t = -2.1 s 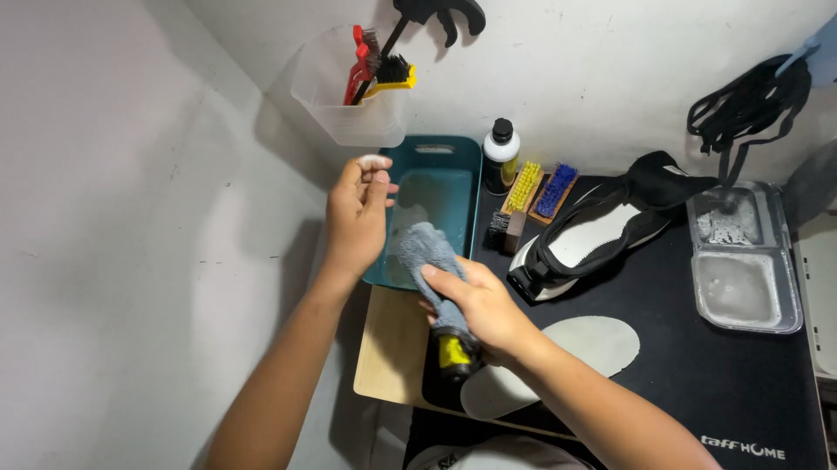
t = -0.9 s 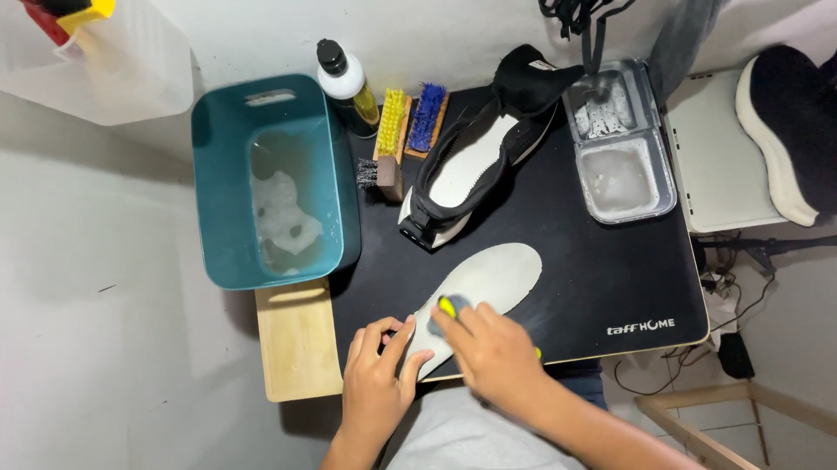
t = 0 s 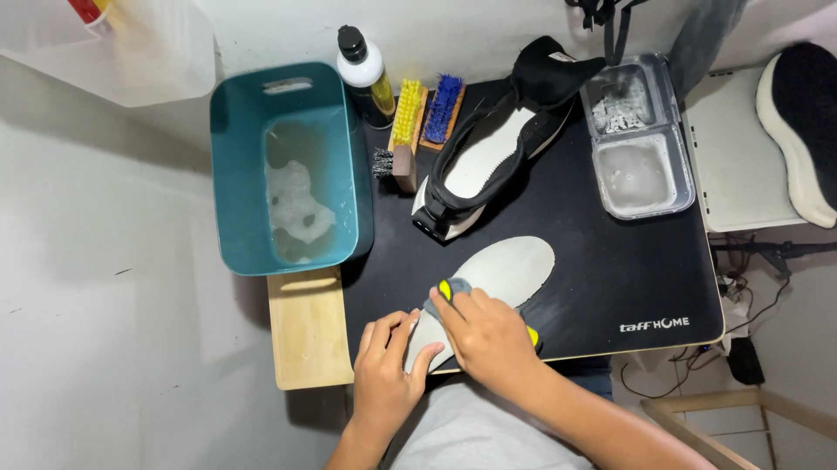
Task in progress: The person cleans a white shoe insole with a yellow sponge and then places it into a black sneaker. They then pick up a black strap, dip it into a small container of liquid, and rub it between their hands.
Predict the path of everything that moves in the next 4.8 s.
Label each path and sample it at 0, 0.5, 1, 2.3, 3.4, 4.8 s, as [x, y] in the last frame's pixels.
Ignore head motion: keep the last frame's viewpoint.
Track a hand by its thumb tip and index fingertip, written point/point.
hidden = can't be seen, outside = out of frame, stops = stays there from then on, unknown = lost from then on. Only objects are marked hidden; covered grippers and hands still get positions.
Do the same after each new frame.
yellow and grey cleaning cloth: [452, 299] [479, 316] [476, 320] [549, 264] [521, 262] [526, 243]
white insole with orange underside: [479, 285] [481, 290] [486, 295] [481, 299] [478, 298] [473, 301]
right hand: [442, 318]/[435, 291] [473, 336]/[463, 312] [478, 338]/[462, 321] [541, 270]/[543, 253] [524, 271]/[517, 263] [515, 253]/[515, 240]

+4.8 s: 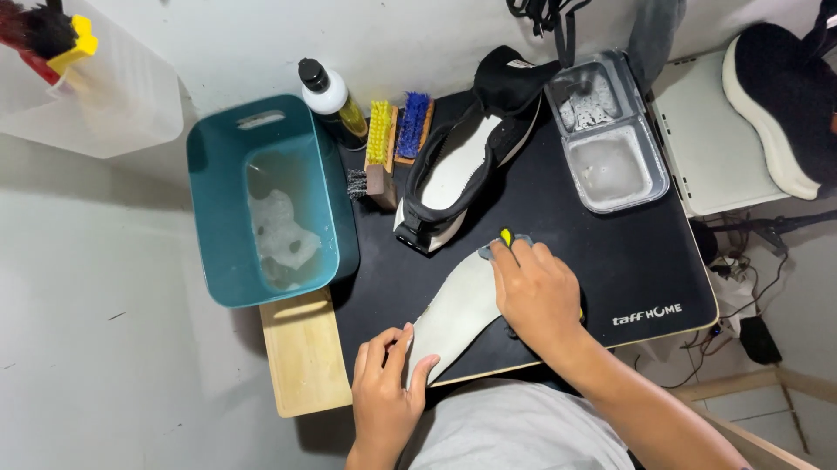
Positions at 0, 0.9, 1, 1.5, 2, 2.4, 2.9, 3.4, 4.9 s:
yellow and grey cleaning cloth: [507, 245] [473, 272] [520, 229] [443, 311] [449, 315] [474, 271] [455, 306] [536, 253] [536, 279]
white insole with orange underside: [460, 307] [455, 310] [461, 305] [472, 289] [468, 291] [455, 315] [466, 291] [467, 313] [498, 311]
left hand: [431, 355]/[410, 330] [439, 364]/[411, 327] [439, 364]/[410, 327] [442, 363]/[412, 326] [444, 367]/[406, 327] [443, 368]/[410, 331] [444, 368]/[409, 331] [445, 371]/[411, 336] [484, 368]/[465, 335]
right hand: [498, 256]/[497, 243] [475, 292]/[465, 279] [518, 236]/[513, 234] [451, 327]/[439, 314] [440, 340]/[439, 320] [468, 289]/[464, 272] [456, 328]/[446, 312] [532, 259]/[530, 244] [536, 290]/[526, 283]

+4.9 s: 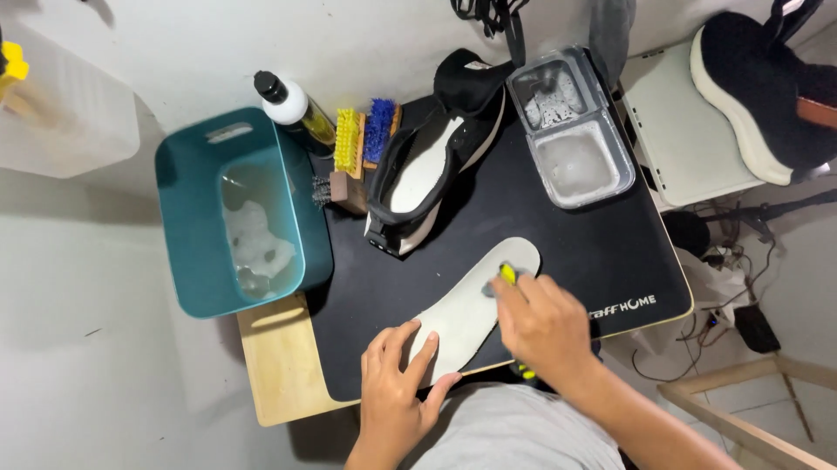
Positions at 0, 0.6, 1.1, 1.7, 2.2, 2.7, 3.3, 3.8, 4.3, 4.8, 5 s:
yellow and grey cleaning cloth: [505, 279] [499, 253] [493, 242] [501, 241] [539, 239] [520, 256] [517, 265] [518, 267] [561, 311] [573, 312] [510, 347]
white insole with orange underside: [468, 313] [462, 316] [460, 315] [460, 315] [468, 313] [465, 311] [465, 315] [462, 316] [460, 323] [461, 322] [475, 291]
left hand: [456, 371]/[434, 339] [453, 373]/[429, 339] [452, 373]/[428, 342] [452, 373]/[428, 341] [454, 373]/[430, 341] [456, 372]/[433, 339] [456, 375]/[426, 347] stops
right hand: [505, 290]/[495, 283] [509, 261]/[510, 250] [501, 248]/[504, 232] [511, 238]/[514, 244] [541, 237]/[541, 241] [512, 255]/[519, 273] [509, 262]/[515, 278] [516, 265]/[520, 280] [497, 257]/[495, 274] [517, 254]/[504, 260] [444, 311]/[446, 322]

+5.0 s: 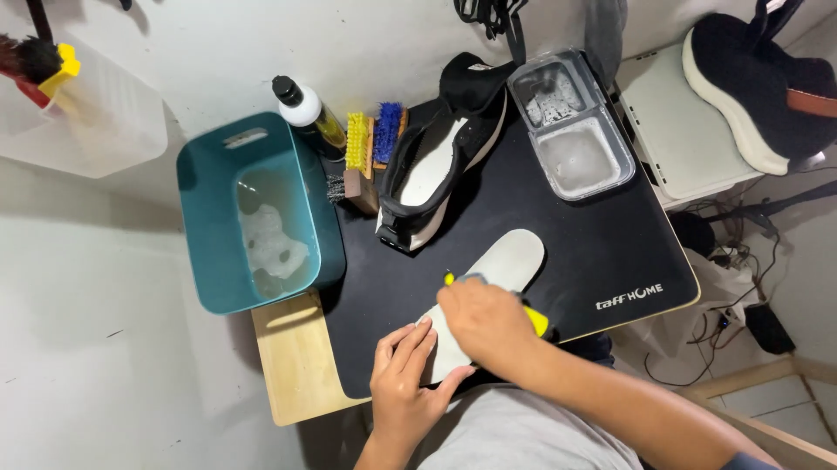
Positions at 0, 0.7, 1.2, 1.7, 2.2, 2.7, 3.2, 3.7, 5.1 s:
yellow and grey cleaning cloth: [526, 313] [557, 271] [563, 306] [486, 336] [499, 312] [497, 286] [528, 284] stops
white insole with orange underside: [487, 278] [479, 305] [424, 351] [263, 461] [381, 357] [410, 309] [417, 312] [478, 294] [502, 274]
left hand: [474, 366]/[434, 333] [469, 365]/[434, 329] [371, 382]/[341, 354] [227, 467]/[189, 455] [414, 345]/[375, 279] [399, 361]/[376, 320] [414, 368]/[387, 340] [472, 360]/[474, 349] [444, 263]/[444, 254]
right hand: [457, 302]/[459, 312] [569, 268]/[558, 273] [565, 285]/[560, 288] [494, 334]/[489, 322] [464, 340]/[463, 312] [508, 321]/[522, 281] [471, 339]/[480, 295] [474, 352]/[477, 294] [521, 289]/[478, 240]

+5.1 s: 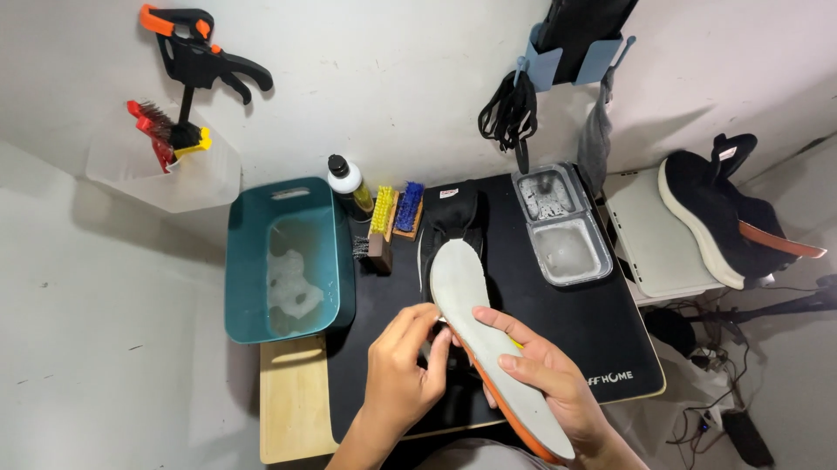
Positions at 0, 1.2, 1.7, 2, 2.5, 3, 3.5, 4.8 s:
white insole with orange underside: [488, 343] [469, 350] [465, 336] [467, 330] [457, 327] [465, 329] [461, 285] [464, 287]
left hand: [443, 328]/[444, 321] [420, 290]/[432, 268] [413, 279]/[436, 277] [427, 279]/[442, 275] [408, 304]/[429, 305] [440, 295]/[437, 307] [427, 283]/[441, 274] [435, 349]/[426, 314]
right hand: [501, 357]/[472, 313] [474, 341]/[465, 294] [464, 315]/[459, 271] [477, 307]/[466, 284] [455, 302]/[442, 301] [465, 303]/[466, 314] [469, 348]/[448, 298] [440, 336]/[478, 312]

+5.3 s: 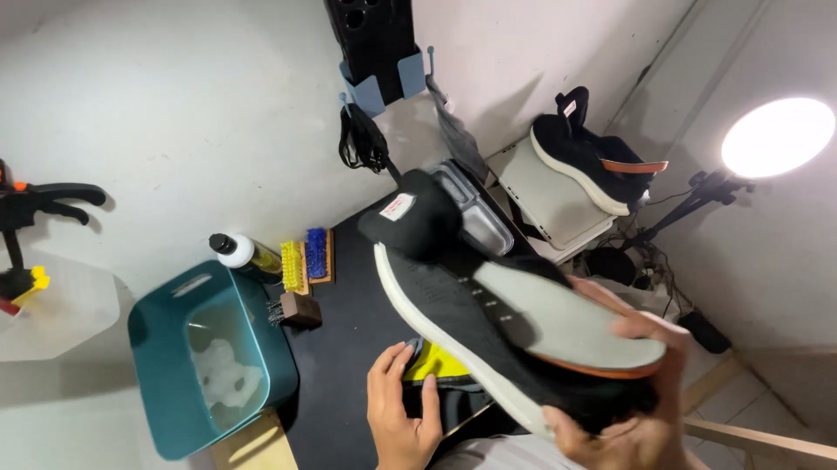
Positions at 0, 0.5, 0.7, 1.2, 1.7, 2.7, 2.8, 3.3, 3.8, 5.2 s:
yellow and grey cleaning cloth: [439, 364] [456, 355] [453, 362] [454, 365] [448, 363] stops
white insole with orange underside: [565, 320] [612, 200] [588, 187] [583, 182] [600, 167] [669, 142] [675, 148] [650, 188] [615, 211] [583, 191]
black sneaker with white sole: [497, 313] [576, 203] [561, 186] [555, 189] [556, 195] stops
left hand: [427, 375]/[410, 349] [478, 369]/[437, 321] [476, 372]/[432, 330] [478, 375]/[434, 328] [468, 377]/[432, 332] [457, 380]/[431, 337] stops
right hand: [544, 406]/[617, 331] [600, 256]/[647, 215] [580, 234]/[616, 200] [574, 222]/[596, 188] [615, 153]/[615, 150] [750, 93]/[757, 97] [748, 103]/[753, 107] [675, 182]/[693, 173] [635, 243]/[636, 234] [597, 202]/[602, 200]

